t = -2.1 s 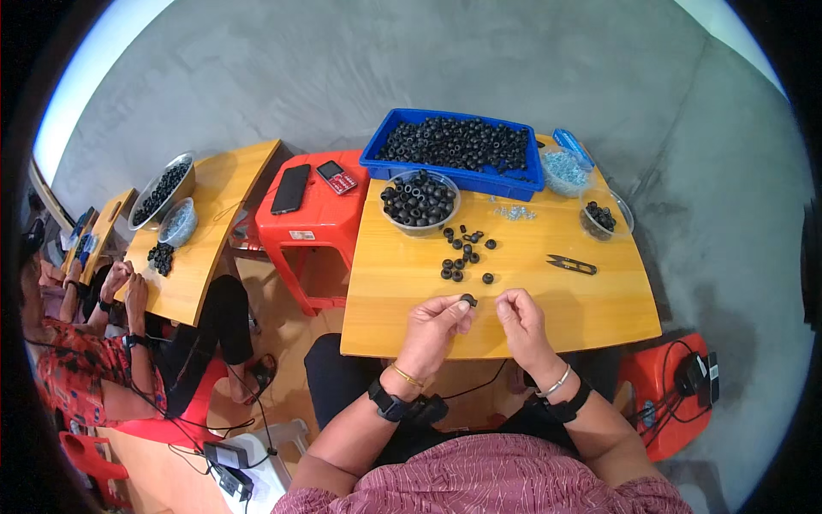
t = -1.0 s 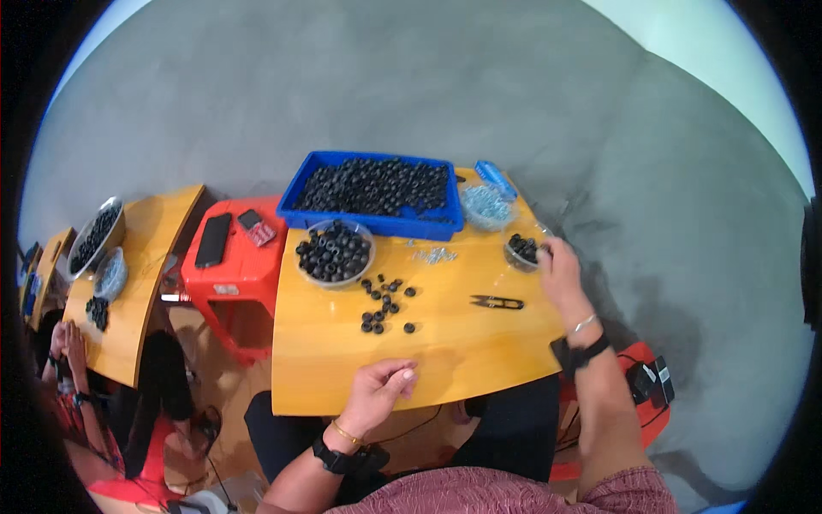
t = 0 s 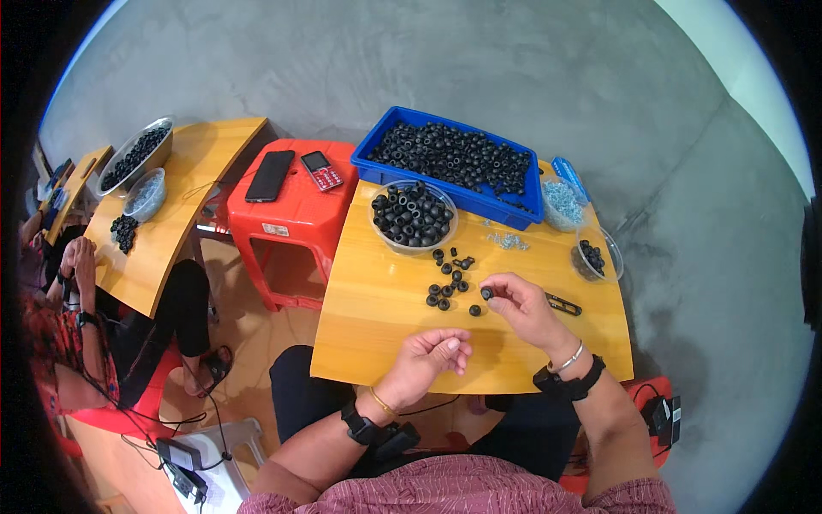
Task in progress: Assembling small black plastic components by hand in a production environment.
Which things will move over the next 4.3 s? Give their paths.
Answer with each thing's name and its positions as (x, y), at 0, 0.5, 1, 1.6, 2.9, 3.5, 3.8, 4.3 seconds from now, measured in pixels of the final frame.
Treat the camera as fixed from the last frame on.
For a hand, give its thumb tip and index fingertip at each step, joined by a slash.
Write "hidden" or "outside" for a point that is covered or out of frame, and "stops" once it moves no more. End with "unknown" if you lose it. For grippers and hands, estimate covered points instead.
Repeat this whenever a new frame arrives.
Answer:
round black plastic component: (487, 293) (475, 339) (471, 351) (451, 345) (447, 337) (449, 343) stops
black thread snips: (559, 303) (559, 303) (559, 303) (559, 300) (468, 345) stops
left hand: (454, 342)/(469, 337) (452, 339)/(468, 332) (457, 343)/(472, 343) (447, 332)/(455, 338) (437, 330)/(454, 327) (444, 337)/(455, 332) stops
right hand: (489, 303)/(483, 288) (480, 344)/(472, 328) (484, 351)/(473, 330) (560, 307)/(562, 301) (473, 353)/(470, 336) (470, 357)/(469, 341) stops

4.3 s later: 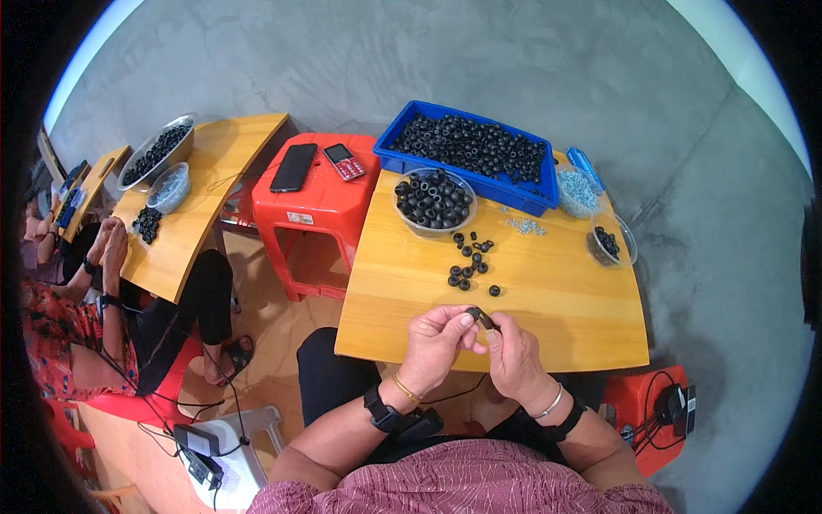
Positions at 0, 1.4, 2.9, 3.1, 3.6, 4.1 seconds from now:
black thread snips: (489, 325) (489, 326) (550, 282) stops
small black plastic insert: hidden hidden (570, 222) (570, 224) (570, 229) (516, 258)
right hand: (489, 333)/(492, 320) (493, 332)/(486, 331) (555, 254)/(560, 236) (559, 244)/(569, 229) (558, 249)/(564, 239) (545, 261)/(545, 245)

